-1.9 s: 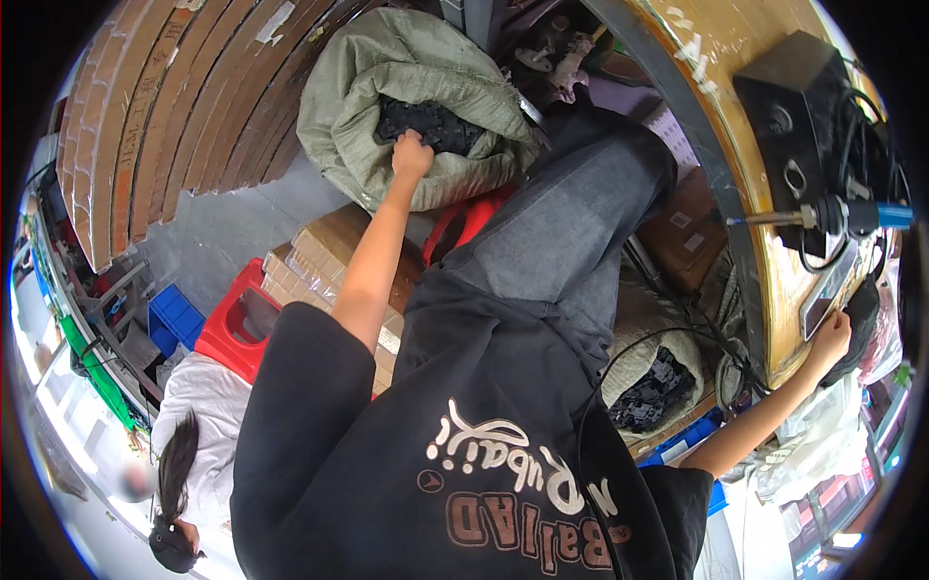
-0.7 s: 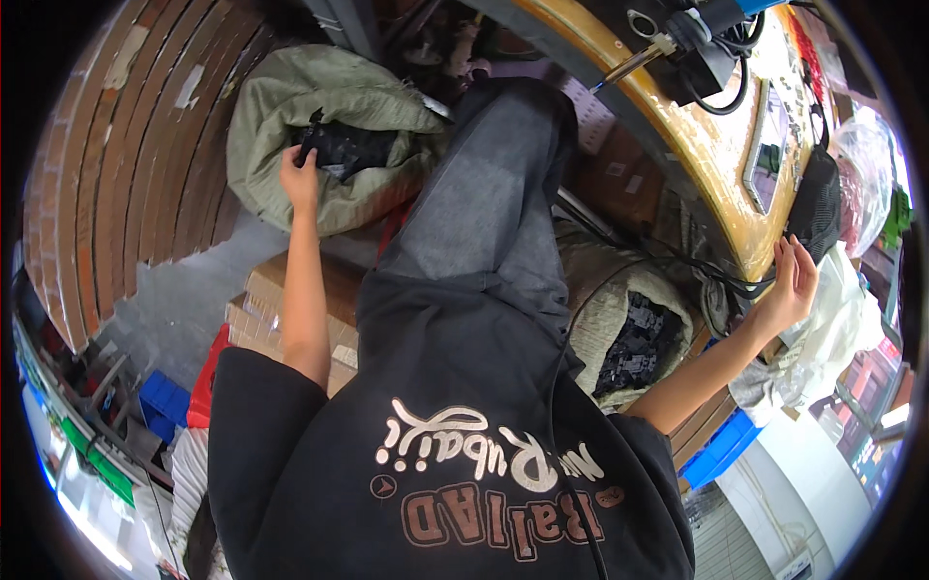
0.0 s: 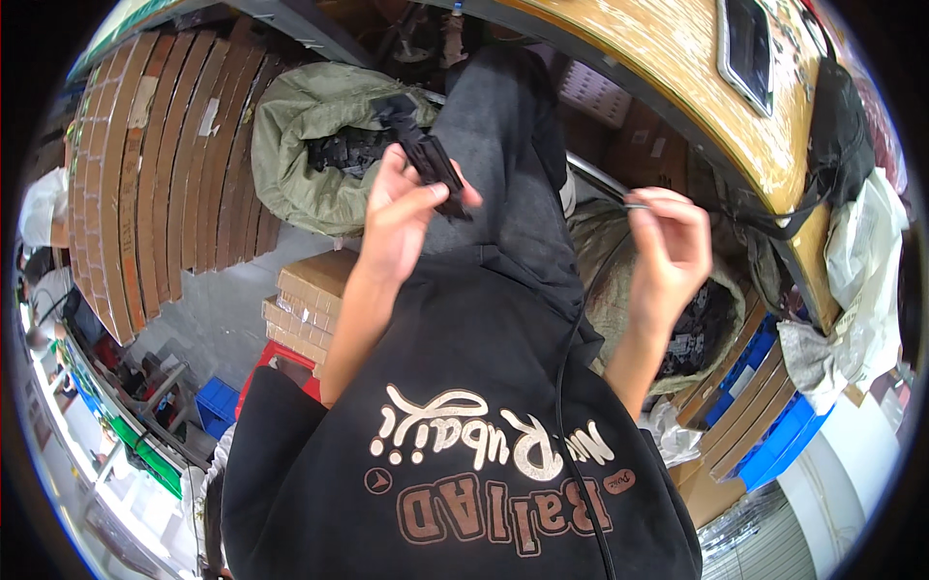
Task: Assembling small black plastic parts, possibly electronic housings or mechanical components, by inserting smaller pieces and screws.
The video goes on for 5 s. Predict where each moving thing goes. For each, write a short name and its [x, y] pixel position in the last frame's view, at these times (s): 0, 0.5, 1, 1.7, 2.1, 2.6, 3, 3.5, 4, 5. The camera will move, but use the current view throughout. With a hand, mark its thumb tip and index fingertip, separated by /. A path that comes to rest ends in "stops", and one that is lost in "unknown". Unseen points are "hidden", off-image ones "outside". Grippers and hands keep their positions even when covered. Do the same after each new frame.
black plastic toy car chassis: [425, 159] [542, 257] [556, 244] [554, 235] [554, 236] [539, 244] [523, 255] [505, 189] [470, 104] [469, 106]
small silver metal pin: [634, 204] [571, 218] [558, 212] [589, 202] [584, 203] [578, 212] [586, 221] hidden hidden hidden
left hand: [442, 190]/[433, 147] [536, 229]/[535, 201] [534, 228]/[547, 198] [548, 259]/[560, 206] [540, 259]/[554, 209] [532, 264]/[555, 219] [533, 220]/[557, 213] [503, 144]/[505, 126] [463, 58]/[460, 48] [467, 53]/[465, 45]
right hand: [637, 214]/[655, 204] [570, 229]/[587, 215] [558, 227]/[571, 215] [600, 211]/[607, 200] [602, 208]/[605, 199] [596, 219]/[596, 210] [591, 227]/[587, 212] [549, 175]/[547, 144] [514, 179]/[509, 157] [514, 174]/[507, 159]

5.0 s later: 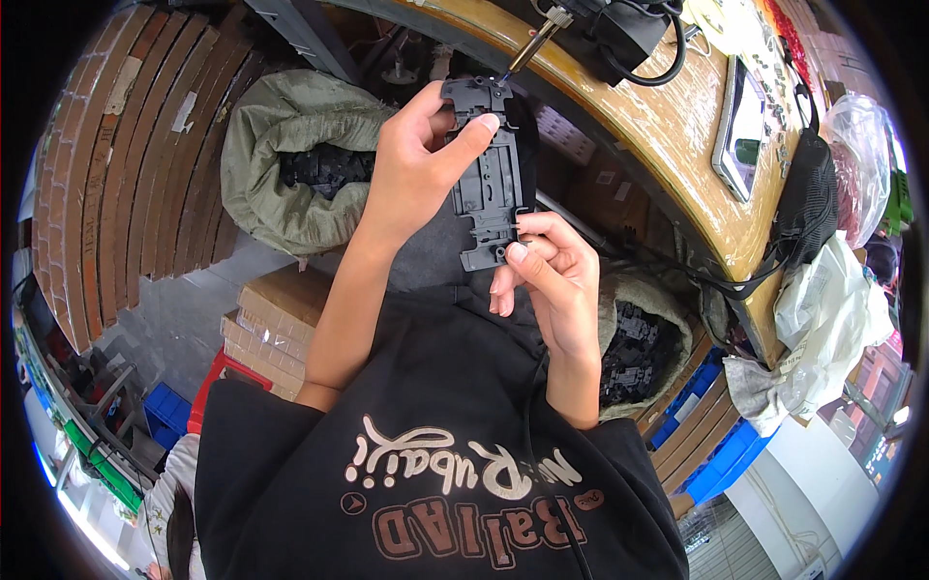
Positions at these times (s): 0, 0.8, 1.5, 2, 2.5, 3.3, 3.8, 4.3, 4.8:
black plastic toy car chassis: [483, 174] [484, 171] [483, 180] [572, 233] [626, 362] hidden hidden hidden hidden
left hand: [492, 120]/[487, 106] [493, 111]/[490, 95] [492, 128]/[484, 113] [468, 188]/[468, 181] [451, 183]/[448, 187] [446, 183]/[447, 185] [372, 161]/[378, 159] [361, 171]/[352, 157] [353, 218]/[350, 219]

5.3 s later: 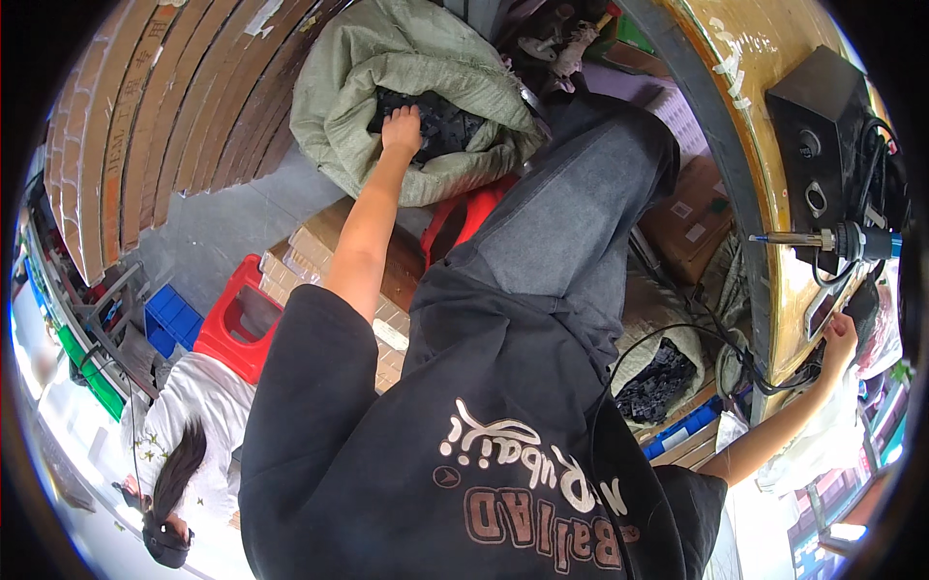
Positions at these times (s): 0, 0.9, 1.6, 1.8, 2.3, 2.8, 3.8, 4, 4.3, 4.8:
black plastic toy car chassis: hidden hidden [577, 256] [612, 280] [654, 334] [655, 366] [636, 394] [629, 371] [616, 372] [670, 284]
small silver metal pin: hidden hidden [707, 360] [667, 343] [685, 354] [687, 367] [683, 377] [692, 375] [706, 328] [725, 210]
left hand: [412, 129]/[414, 109] [405, 113]/[410, 104] [555, 249]/[572, 249] [612, 287]/[610, 279] [663, 348]/[675, 319] [665, 379]/[657, 362] [652, 405]/[646, 383] [657, 333]/[659, 323] [657, 357]/[666, 341] [706, 261]/[708, 229]
right hand: [832, 324]/[835, 311] [817, 346]/[819, 340] [708, 366]/[718, 361] [666, 349]/[677, 345] [680, 361]/[692, 360] [683, 376]/[693, 372] [678, 379]/[689, 372] [694, 372]/[708, 367] [678, 342]/[682, 337] [661, 340]/[681, 288]

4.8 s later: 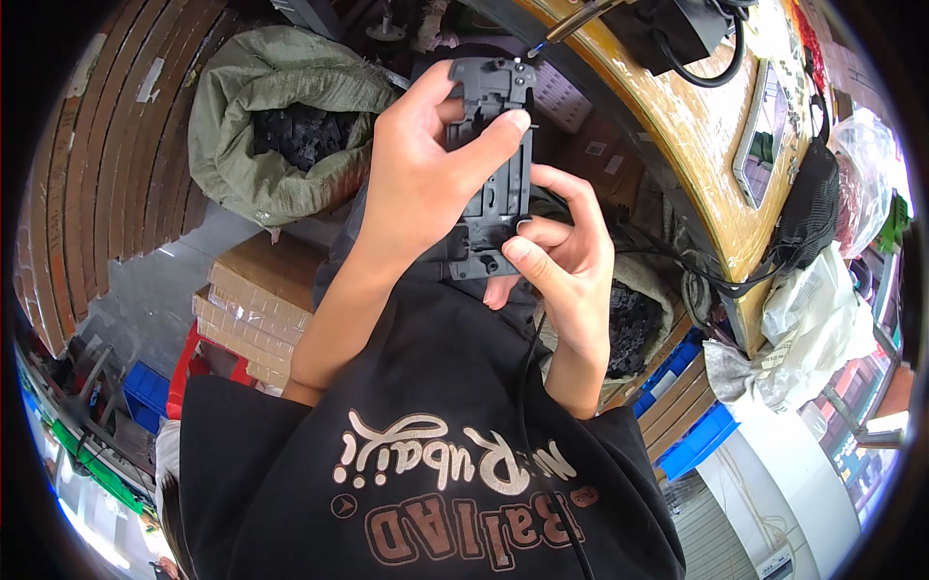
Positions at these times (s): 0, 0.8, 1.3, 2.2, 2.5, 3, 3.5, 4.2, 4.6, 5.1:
black plastic toy car chassis: [491, 171] [495, 152] [495, 143] [636, 310] [605, 348] hidden hidden hidden hidden hidden
small silver metal pin: [518, 61] [528, 48] [530, 36] hidden hidden hidden hidden hidden hidden hidden
left hand: [519, 123]/[508, 90] [525, 111]/[512, 83] [528, 103]/[514, 75] [444, 154]/[441, 138] [450, 144]/[448, 132] [438, 145]/[438, 136] [366, 137]/[369, 133] [322, 114]/[316, 124] [314, 129]/[313, 133] [309, 192]/[302, 164]
right hand: [508, 242]/[525, 179] [501, 225]/[523, 163] unknown

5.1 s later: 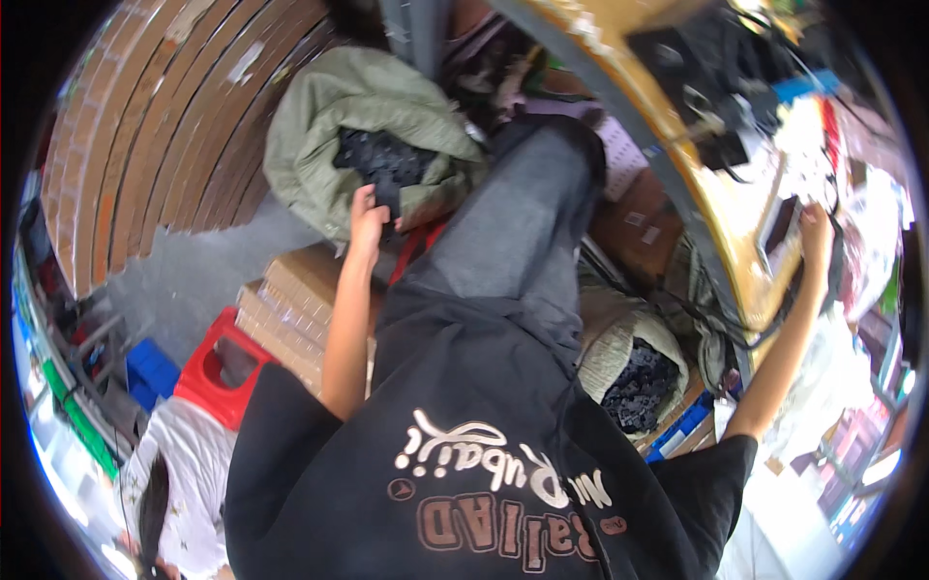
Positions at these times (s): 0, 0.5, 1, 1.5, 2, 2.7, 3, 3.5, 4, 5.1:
black plastic toy car chassis: [386, 188] [445, 256] [504, 308] [509, 337] [535, 335] [642, 307] [670, 324] [654, 329] [576, 308] [599, 223]
small silver metal pin: hidden [786, 259] hidden hidden hidden [658, 340] [664, 335] [667, 319] [634, 276] [621, 145]
left hand: [385, 215]/[380, 188] [432, 255]/[456, 196] [504, 304]/[542, 268] [525, 340]/[544, 304] [555, 346]/[551, 302] [651, 301]/[651, 287] [679, 330]/[666, 309] [680, 345]/[665, 310] [597, 274]/[605, 285] [622, 192]/[610, 163]
right hand: [801, 213]/[805, 208] [790, 262]/[789, 267] [778, 258]/[776, 270] [782, 262]/[788, 265] [788, 263]/[792, 259] [652, 349]/[664, 344] [660, 343]/[671, 338] [666, 326]/[677, 326] [633, 283]/[648, 279] [602, 259]/[609, 229]

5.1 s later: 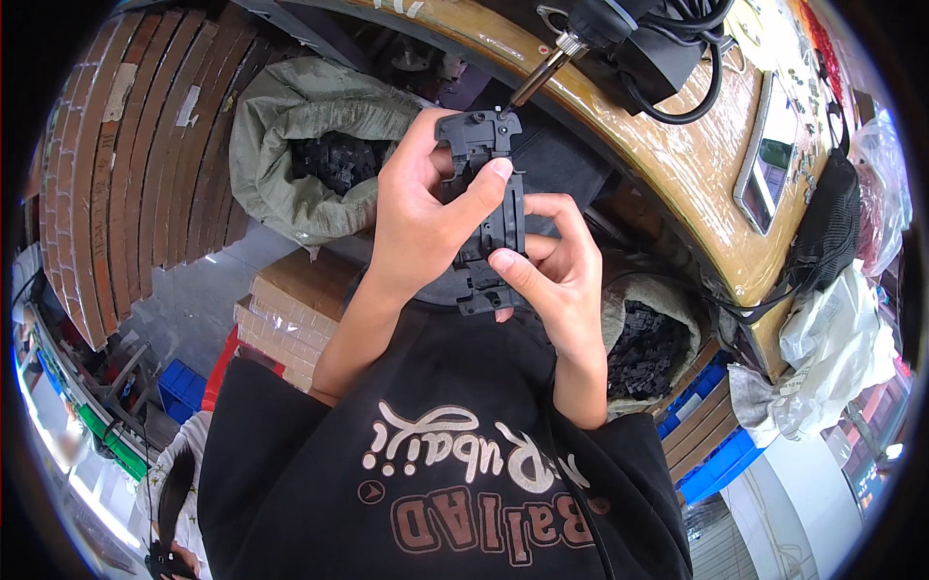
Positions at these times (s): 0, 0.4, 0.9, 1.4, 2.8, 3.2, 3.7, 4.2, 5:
black plastic toy car chassis: [485, 212] [488, 202] [479, 201] [676, 331] hidden hidden hidden hidden hidden
black plastic toy car chassis: hidden hidden hidden hidden hidden hidden hidden [323, 173] [510, 364]
small silver metal pin: hidden hidden hidden hidden hidden hidden hidden [805, 261] [558, 318]
left hand: [505, 168]/[487, 136] [506, 152]/[488, 124] [492, 147]/[477, 119] [417, 202]/[419, 192] [347, 188]/[345, 186] [361, 165]/[351, 164] [372, 162]/[350, 165] [324, 182]/[316, 170] [489, 399]/[498, 402]
right hand: [494, 254]/[511, 212] [497, 240]/[515, 200] [491, 241]/[506, 202] [656, 338]/[664, 338] [801, 153]/[799, 146] [809, 198]/[809, 202] [808, 207]/[809, 209] [807, 274]/[811, 268] [572, 320]/[579, 309]

